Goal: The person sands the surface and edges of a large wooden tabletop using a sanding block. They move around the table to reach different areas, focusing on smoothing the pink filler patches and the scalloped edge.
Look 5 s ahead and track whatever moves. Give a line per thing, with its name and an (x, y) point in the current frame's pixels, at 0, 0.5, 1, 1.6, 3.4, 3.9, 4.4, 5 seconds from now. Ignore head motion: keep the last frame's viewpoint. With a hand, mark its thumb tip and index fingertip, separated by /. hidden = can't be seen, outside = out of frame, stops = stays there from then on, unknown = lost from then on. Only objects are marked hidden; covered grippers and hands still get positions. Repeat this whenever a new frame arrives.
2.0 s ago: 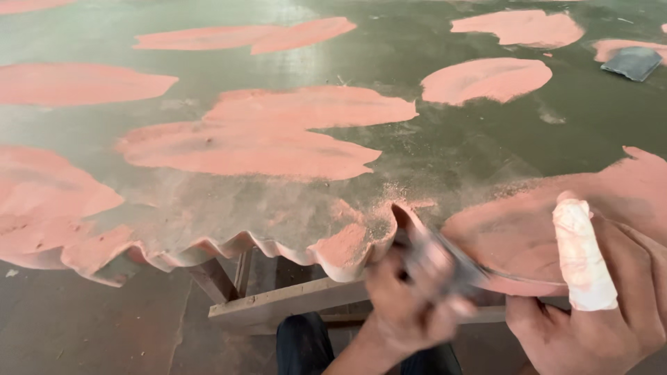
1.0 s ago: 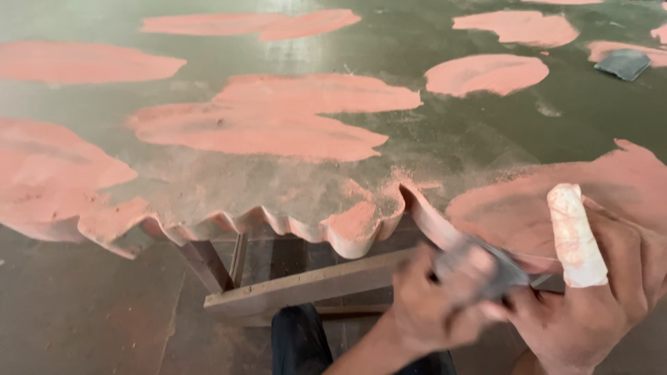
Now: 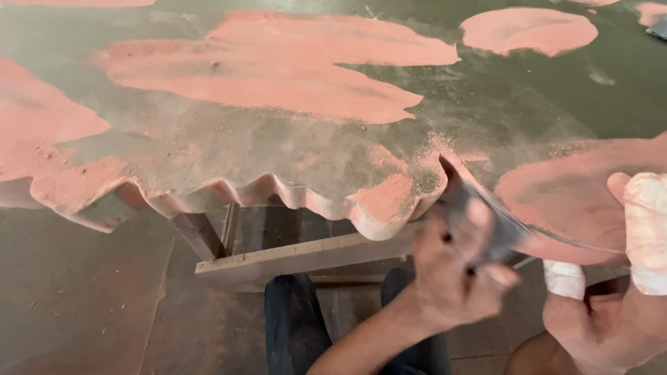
folded grey sandpaper: (482, 224) (472, 214) (456, 194) (417, 258) (486, 219) (464, 227) (404, 269) (380, 268)
left hand: (504, 275)/(474, 213) (512, 250)/(503, 198) (466, 231)/(442, 164) (448, 281)/(407, 218) (492, 269)/(474, 198) (478, 249)/(466, 203) (406, 289)/(393, 266) (382, 296)/(368, 248)
right hand: (572, 257)/(639, 199) (586, 272)/(640, 229) (577, 272)/(615, 237) (574, 265)/(602, 225) (579, 257)/(614, 217) unknown

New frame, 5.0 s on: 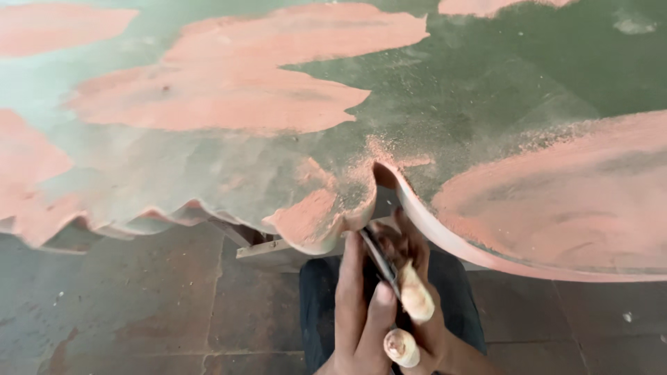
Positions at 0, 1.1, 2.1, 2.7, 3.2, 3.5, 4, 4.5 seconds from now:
folded grey sandpaper: (381, 260) (394, 211) (383, 194) (384, 231) (375, 215) (380, 221) (379, 226) (385, 273)
left hand: (384, 289)/(369, 240) (402, 194)/(421, 166) (331, 120)/(346, 41) (342, 139)/(335, 59) (388, 249)/(392, 177) (401, 252)/(387, 181) (391, 319)/(370, 113) (371, 321)/(405, 219)
right hand: (393, 314)/(399, 258) (377, 241)/(399, 201) (377, 245)/(401, 192) (382, 247)/(376, 199) (374, 236)/(370, 210) (359, 246)/(367, 232) (355, 246)/(360, 224) (387, 285)/(380, 247)

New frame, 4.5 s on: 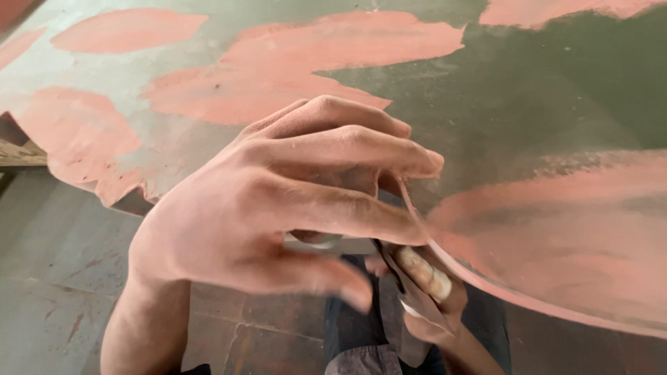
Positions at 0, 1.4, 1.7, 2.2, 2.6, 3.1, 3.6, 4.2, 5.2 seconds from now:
folded grey sandpaper: (401, 279) (396, 203) (403, 217) (415, 217) (411, 202) (411, 213) (460, 246) (618, 273) (443, 210)
left hand: (358, 317)/(405, 228) (391, 187)/(405, 152) (411, 207)/(423, 176) (422, 216)/(433, 206) (383, 195)/(398, 189) (365, 195)/(402, 177) (441, 286)/(432, 258) (528, 253)/(510, 217) (520, 269)/(503, 267)
right hand: (402, 291)/(401, 252) (377, 221)/(395, 198) (386, 225)/(403, 199) (391, 219)/(403, 200) (388, 225)/(398, 208) (392, 226)/(395, 211) (436, 288)/(439, 267) outside/(627, 345) outside

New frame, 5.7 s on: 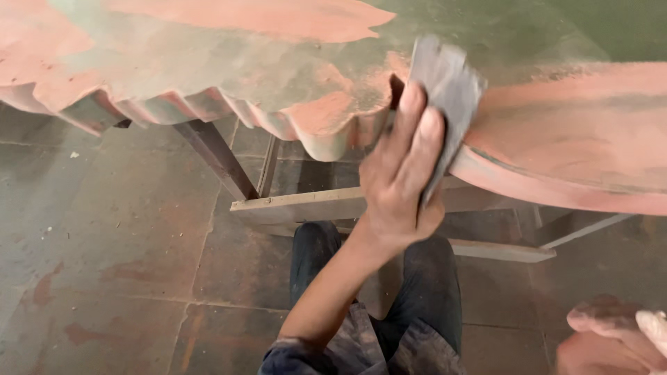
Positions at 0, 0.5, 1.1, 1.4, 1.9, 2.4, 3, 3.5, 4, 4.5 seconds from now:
folded grey sandpaper: (446, 104) (464, 122) (459, 196) (562, 131) (545, 173) (527, 217) (544, 158) (464, 221) (413, 261) (414, 225)
left hand: (424, 165)/(426, 130) (428, 210)/(433, 162) (416, 248)/(441, 199) (498, 219)/(535, 164) (448, 228)/(462, 189) (480, 223)/(502, 211) (492, 224)/(510, 178) (396, 292)/(414, 251) (433, 287)/(398, 253) (447, 215)/(391, 204)
right hand: (646, 350)/(598, 319) (626, 360)/(571, 328) (598, 374)/(574, 338) outside/(576, 344) (608, 358)/(570, 344) (632, 361)/(587, 342) (605, 368)/(586, 326) (643, 136)/(665, 58) (484, 79)/(483, 26) (473, 77)/(474, 26)

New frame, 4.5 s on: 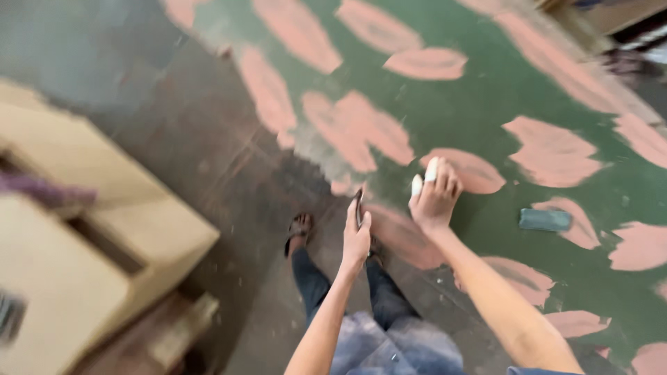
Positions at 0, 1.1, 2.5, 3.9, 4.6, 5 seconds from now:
folded grey sandpaper: (360, 208) (392, 241) (419, 264) (388, 228) hidden hidden
left hand: (370, 214)/(359, 195) (400, 228)/(365, 213) (418, 239)/(375, 229) (406, 230)/(374, 223) (390, 238)/(379, 227) (405, 238)/(381, 225)
right hand: (416, 178)/(435, 158) (416, 170)/(438, 148) (422, 166)/(441, 145) (423, 166)/(443, 144) (419, 170)/(439, 148) (428, 165)/(444, 141)

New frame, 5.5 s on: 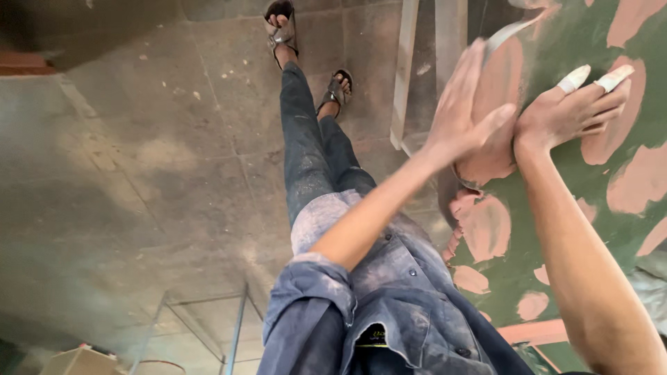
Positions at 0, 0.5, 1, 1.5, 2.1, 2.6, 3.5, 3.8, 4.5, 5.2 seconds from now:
folded grey sandpaper: hidden hidden (481, 83) (458, 124) (484, 66) hidden hidden hidden (446, 179) (467, 164)
left hand: (502, 127)/(464, 70) (499, 125)/(475, 71) (499, 120)/(480, 67) (492, 127)/(465, 67) (499, 113)/(477, 57) (497, 113)/(481, 59) (479, 139)/(451, 97) (478, 131)/(455, 88) (430, 193)/(439, 167) (467, 152)/(466, 153)
right hand: (590, 66)/(641, 59) (601, 61)/(650, 59) (596, 64)/(644, 59) (591, 65)/(641, 62) (591, 64)/(643, 60) (592, 63)/(643, 58) (586, 67)/(635, 62) (585, 68)/(634, 60) (591, 53)/(644, 49) (486, 170)/(495, 142)

